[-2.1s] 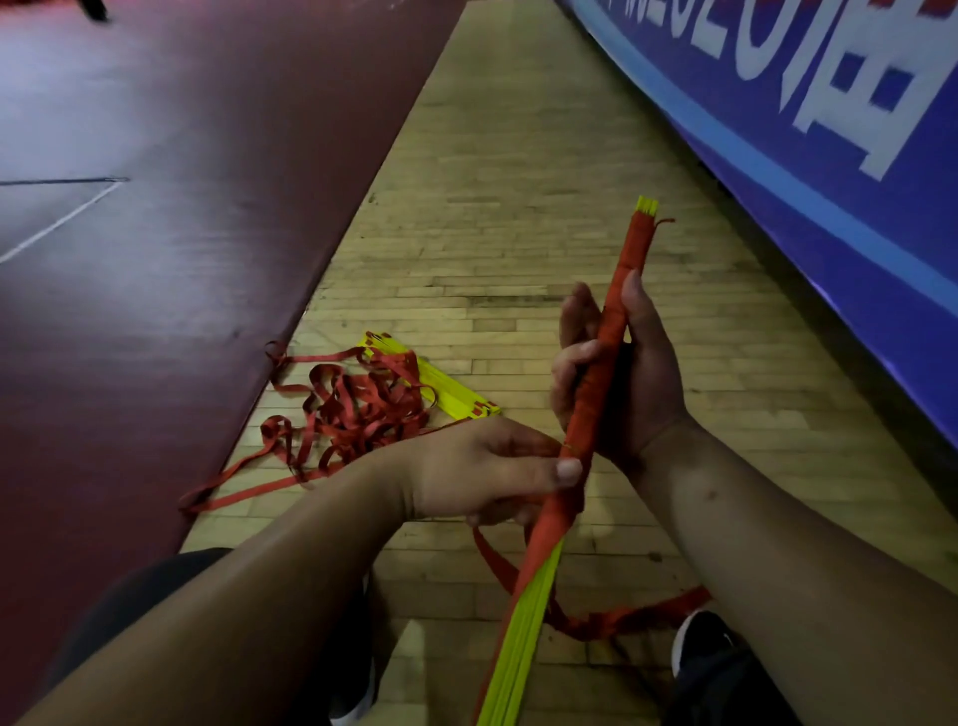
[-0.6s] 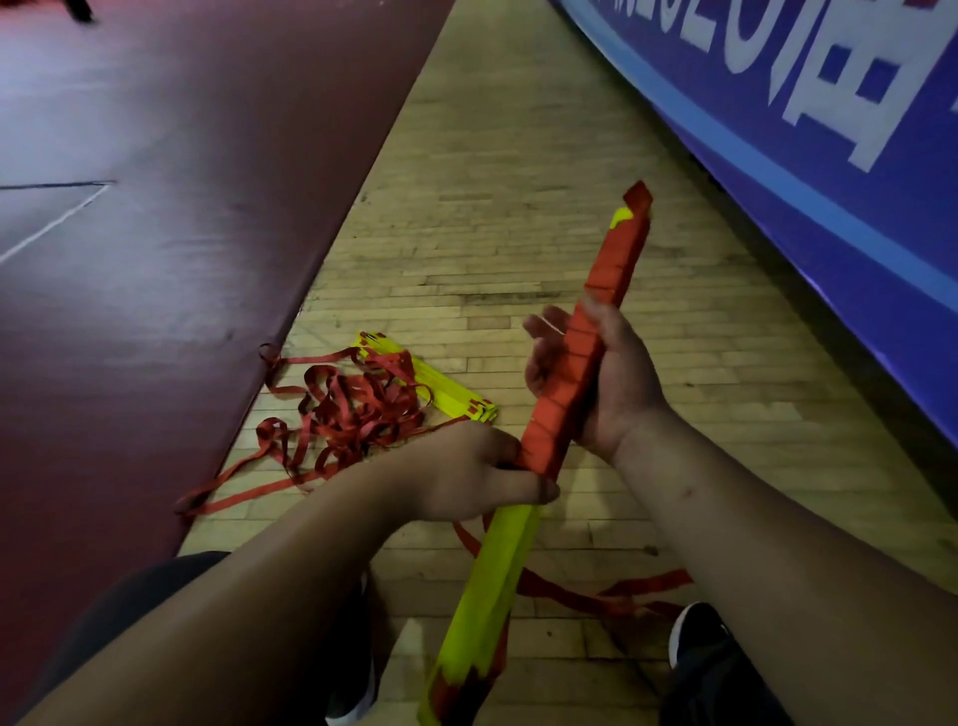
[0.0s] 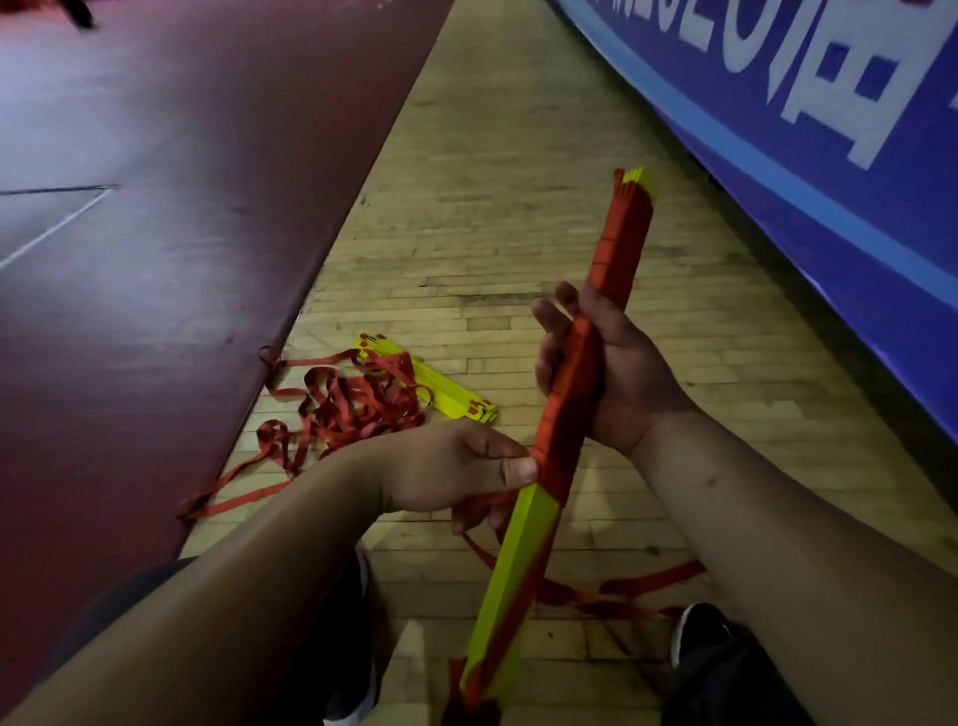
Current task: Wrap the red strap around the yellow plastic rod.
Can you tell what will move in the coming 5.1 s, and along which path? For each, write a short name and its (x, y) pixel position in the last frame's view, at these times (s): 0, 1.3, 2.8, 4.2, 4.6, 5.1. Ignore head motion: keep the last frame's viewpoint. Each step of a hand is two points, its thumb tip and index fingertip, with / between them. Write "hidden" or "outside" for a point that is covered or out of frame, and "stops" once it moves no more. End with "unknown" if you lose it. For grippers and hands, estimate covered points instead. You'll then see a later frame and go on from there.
bundle of yellow plastic rods: (566, 419) (569, 430) (549, 422) (557, 424) (552, 424) (531, 413)
red strap: (578, 382) (584, 385) (561, 396) (566, 399) (562, 400) (543, 387)
left hand: (534, 463)/(512, 505) (556, 465)/(563, 500) (548, 494)/(485, 477) (517, 465)/(505, 483) (553, 509)/(492, 491) (529, 474)/(477, 479)
right hand: (576, 287)/(556, 294) (615, 269)/(564, 270) (560, 309)/(552, 325) (560, 304)/(553, 318) (557, 313)/(550, 329) (517, 344)/(516, 340)

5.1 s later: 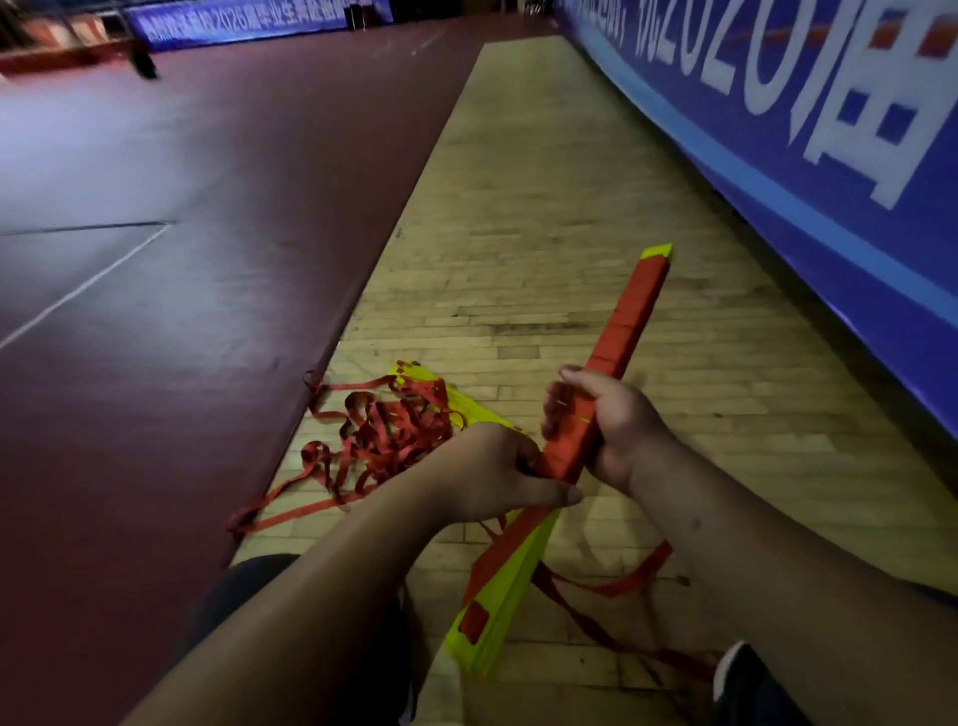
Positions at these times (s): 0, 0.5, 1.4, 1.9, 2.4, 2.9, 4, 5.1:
bundle of yellow plastic rods: (573, 439) (558, 3) (617, 115) (661, 404) (640, 380) (626, 410) (611, 408) (600, 390)
red strap: (584, 416) (542, 79) (594, 172) (671, 372) (636, 399) (621, 428) (609, 419) (591, 419)
left hand: (574, 493)/(526, 496) (546, 121)/(485, 122) (613, 222)/(559, 253) (644, 436)/(633, 459) (617, 450)/(601, 459) (603, 465)/(584, 489) (597, 466)/(586, 500) (601, 495)/(540, 490)
right hand: (560, 377)/(559, 373) outside outside (655, 273)/(635, 280) (620, 329)/(617, 329) (613, 351)/(612, 353) (617, 319)/(596, 319) (579, 345)/(578, 346)

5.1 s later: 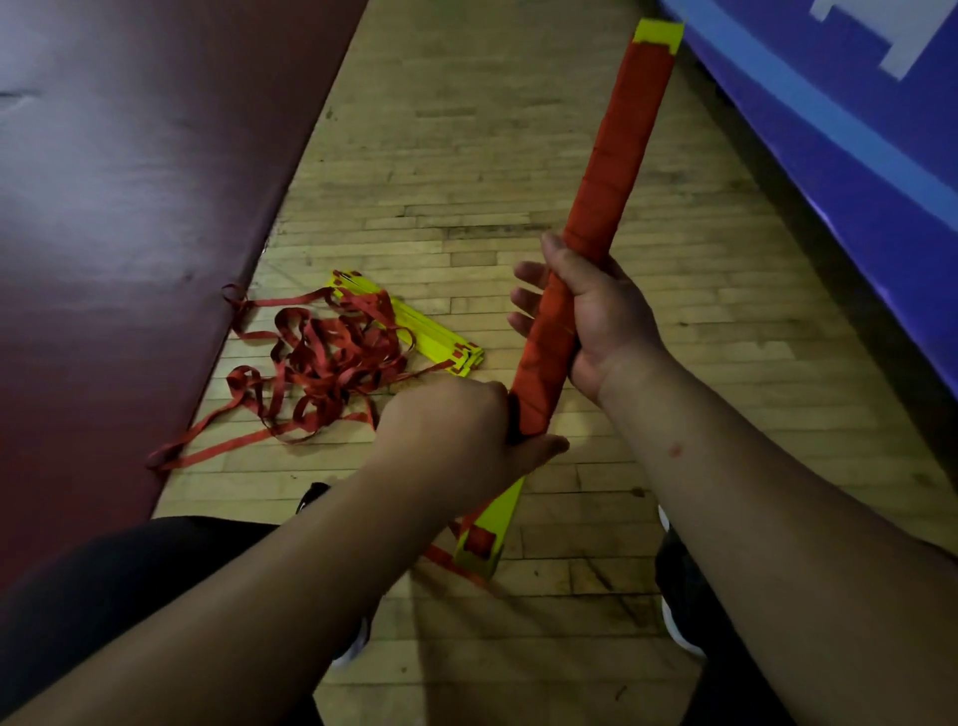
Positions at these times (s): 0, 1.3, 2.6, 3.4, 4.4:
bundle of yellow plastic rods: (564, 307) (599, 323) (611, 358) (596, 337) (611, 337)
red strap: (551, 344) (590, 353) (615, 343) (589, 361) (604, 364)
left hand: (561, 441)/(486, 435) (548, 422)/(518, 456) (593, 434)/(562, 467) (541, 441)/(511, 466) (600, 479)/(539, 480)
right hand: (538, 245)/(537, 247) (593, 222)/(577, 236) (657, 206)/(592, 200) (580, 242)/(574, 253) (617, 214)/(572, 215)

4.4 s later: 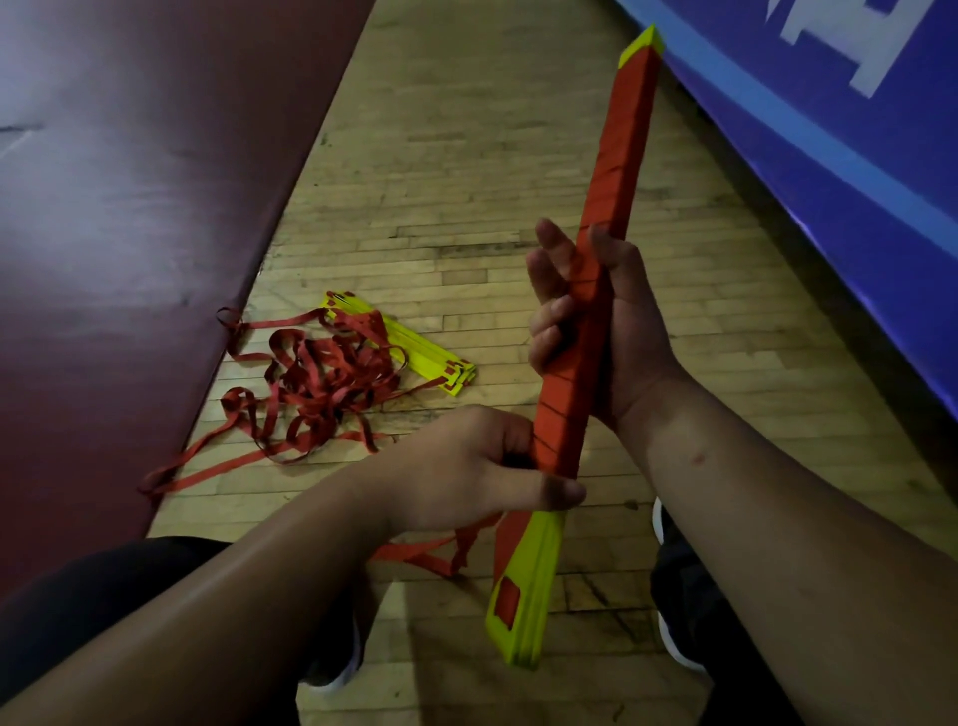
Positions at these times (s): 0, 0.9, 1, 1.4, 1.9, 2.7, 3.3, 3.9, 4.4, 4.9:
bundle of yellow plastic rods: (581, 352) (586, 335) (587, 336) (592, 370) (577, 346) (576, 366) (598, 356) (597, 319) (594, 321) (602, 326)
red strap: (575, 377) (577, 365) (577, 366) (592, 363) (570, 374) (575, 376) (593, 378) (584, 355) (580, 351) (594, 352)
left hand: (573, 491)/(515, 493) (549, 457)/(517, 488) (547, 449)/(521, 475) (560, 444)/(528, 487) (531, 456)/(499, 496) (562, 491)/(544, 519) (556, 469)/(534, 511) (536, 454)/(511, 482) (559, 479)/(514, 478) (553, 482)/(568, 501)
right hand: (582, 234)/(541, 236) (575, 250)/(564, 268) (589, 243)/(571, 268) (587, 252)/(550, 237) (551, 297)/(545, 279) (577, 251)/(538, 263) (585, 252)/(569, 248) (572, 274)/(570, 273) (573, 268)/(568, 265) (621, 236)/(578, 222)

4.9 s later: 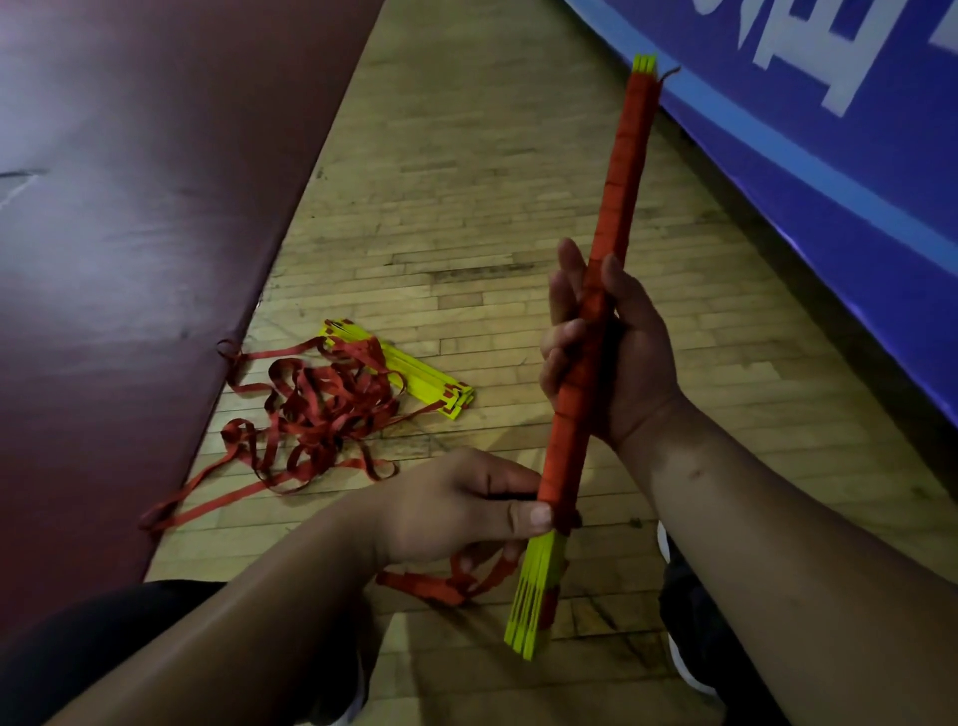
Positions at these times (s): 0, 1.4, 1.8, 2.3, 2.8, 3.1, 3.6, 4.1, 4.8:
bundle of yellow plastic rods: (587, 352) (584, 347) (581, 352) (584, 350) (578, 338) (571, 352) (585, 348) (586, 308) (594, 347)
red strap: (581, 377) (573, 378) (571, 377) (577, 379) (569, 372) (563, 382) (579, 372) (581, 339) (585, 369)
left hand: (547, 508)/(563, 525) (561, 511)/(507, 513) (539, 466)/(547, 503) (541, 486)/(518, 532) (538, 487)/(495, 517) (570, 524)/(498, 516) (556, 506)/(565, 530) (550, 511)/(521, 539) (571, 525)/(514, 520)
right hand: (600, 265)/(560, 253) (570, 298)/(563, 302) (610, 259)/(552, 265) (572, 275)/(556, 288) (547, 295)/(548, 301) (551, 303)/(542, 317) (609, 261)/(545, 262) (567, 272)/(538, 290) (574, 300)/(570, 311)

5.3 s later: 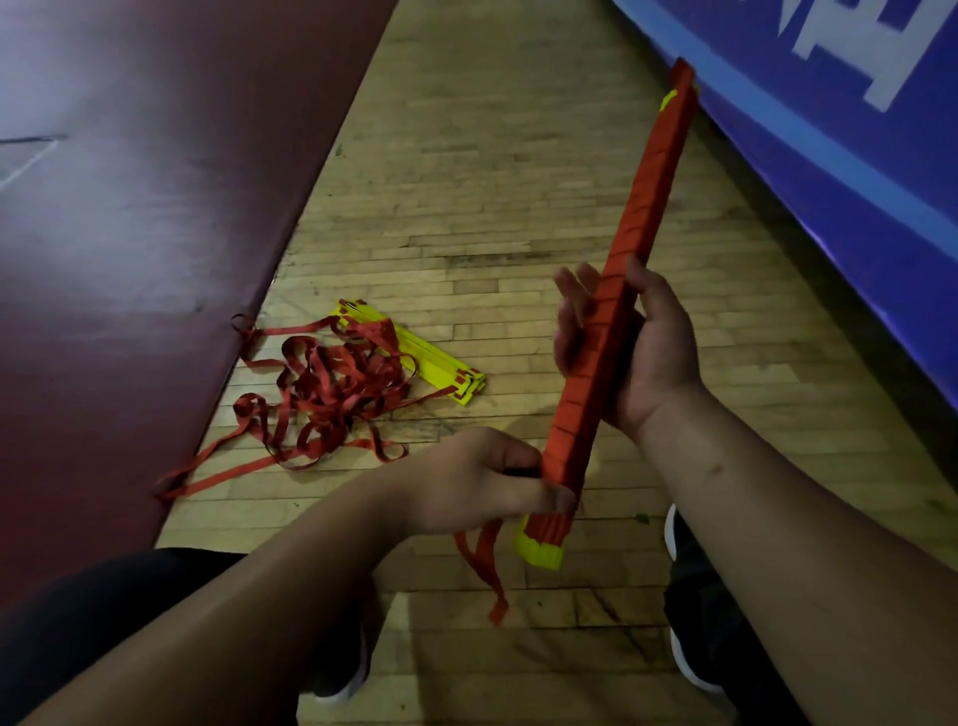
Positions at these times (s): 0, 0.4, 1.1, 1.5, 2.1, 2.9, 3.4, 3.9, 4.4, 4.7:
bundle of yellow plastic rods: (608, 323) (623, 320) (617, 309) (603, 315) (622, 323) (619, 301) (617, 290) (622, 313) (620, 301) (633, 316)
red strap: (600, 347) (613, 345) (605, 334) (594, 341) (618, 344) (614, 328) (608, 320) (611, 334) (612, 325) (627, 333)
left hand: (563, 495)/(528, 514) (568, 483)/(559, 514) (564, 499)/(517, 511) (582, 520)/(526, 507) (588, 499)/(568, 523) (566, 496)/(553, 521) (551, 485)/(538, 517) (585, 533)/(523, 507) (575, 529)/(542, 524) (576, 531)/(550, 537)
right hand: (615, 264)/(573, 273) (632, 254)/(598, 259) (577, 281)/(574, 289) (578, 284)/(569, 292) (638, 248)/(593, 257) (610, 255)/(586, 268) (589, 261)/(575, 273) (595, 278)/(589, 290) (620, 261)/(576, 266) (651, 251)/(562, 251)

